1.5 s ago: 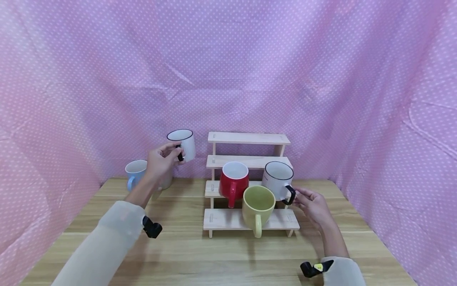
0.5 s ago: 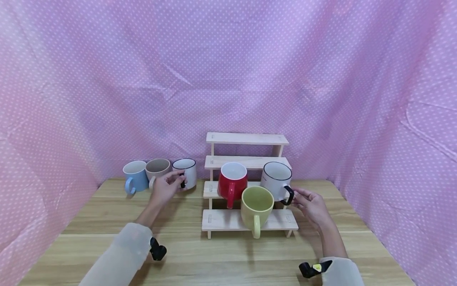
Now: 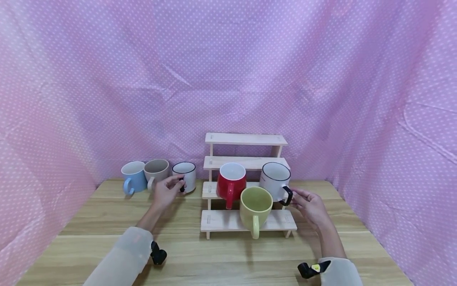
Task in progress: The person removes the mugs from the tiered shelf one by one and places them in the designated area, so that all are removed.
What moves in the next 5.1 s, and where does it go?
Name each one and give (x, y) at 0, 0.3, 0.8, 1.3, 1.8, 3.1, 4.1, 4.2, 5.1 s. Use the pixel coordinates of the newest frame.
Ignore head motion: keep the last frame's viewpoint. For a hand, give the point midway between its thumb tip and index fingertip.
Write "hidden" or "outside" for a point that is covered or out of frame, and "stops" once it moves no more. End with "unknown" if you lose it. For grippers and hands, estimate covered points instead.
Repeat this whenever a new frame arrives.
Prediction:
left hand: (181, 180) (178, 180) (175, 182) (175, 181) (174, 173) (217, 195) (232, 196) (232, 196) (226, 191)

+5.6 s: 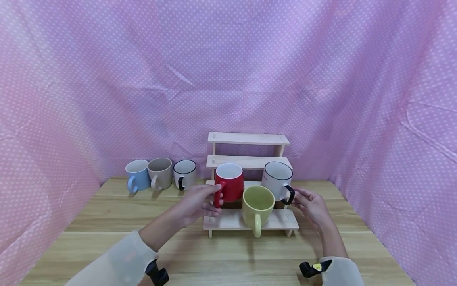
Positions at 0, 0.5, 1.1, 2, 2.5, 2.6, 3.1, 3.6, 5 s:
red mug: (229, 183) (220, 182) (198, 177) (150, 187) (131, 199) (129, 201) (123, 208) (122, 207) (126, 201)
left hand: (221, 192) (209, 192) (185, 188) (134, 201) (114, 211) (111, 212) (106, 219) (103, 218) (108, 212)

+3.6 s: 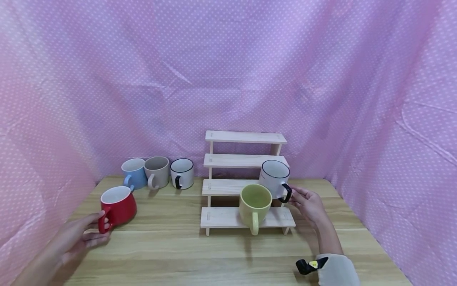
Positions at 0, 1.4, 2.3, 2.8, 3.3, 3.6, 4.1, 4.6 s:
left hand: (99, 218) (103, 212) (97, 198) (121, 185) (150, 178) (165, 177) (191, 174) (217, 172)

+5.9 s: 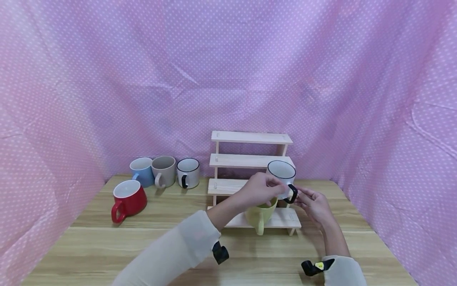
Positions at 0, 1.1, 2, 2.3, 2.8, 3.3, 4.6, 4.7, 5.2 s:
large white mug with black rim and handle: (281, 179) (281, 179) (282, 179) (282, 179) (282, 179) (281, 178) (279, 153) (276, 151) (251, 143)
left hand: (287, 190) (302, 191) (306, 195) (305, 195) (303, 191) (302, 187) (293, 166) (288, 165) (258, 158)

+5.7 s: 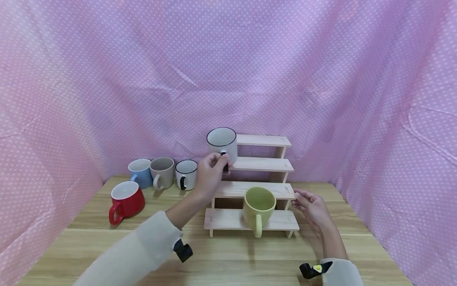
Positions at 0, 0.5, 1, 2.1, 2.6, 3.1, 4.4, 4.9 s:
large white mug with black rim and handle: (223, 146) (198, 148) (178, 160) (166, 197) (158, 199) (154, 200) stops
left hand: (226, 160) (198, 162) (173, 173) (152, 206) (145, 211) (141, 214) (183, 203) (218, 215)

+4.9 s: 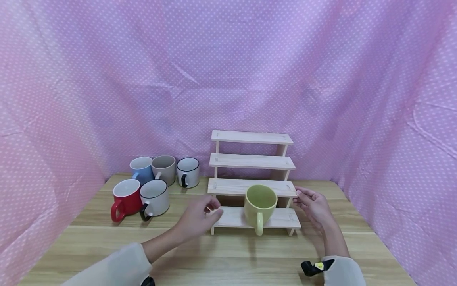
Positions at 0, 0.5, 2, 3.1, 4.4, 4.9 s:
yellow-green mug: (261, 207) (261, 207) (252, 207) (206, 175) (178, 192) (181, 194)
left hand: (219, 213) (250, 229) (243, 214) (191, 187) (169, 201) (173, 205)

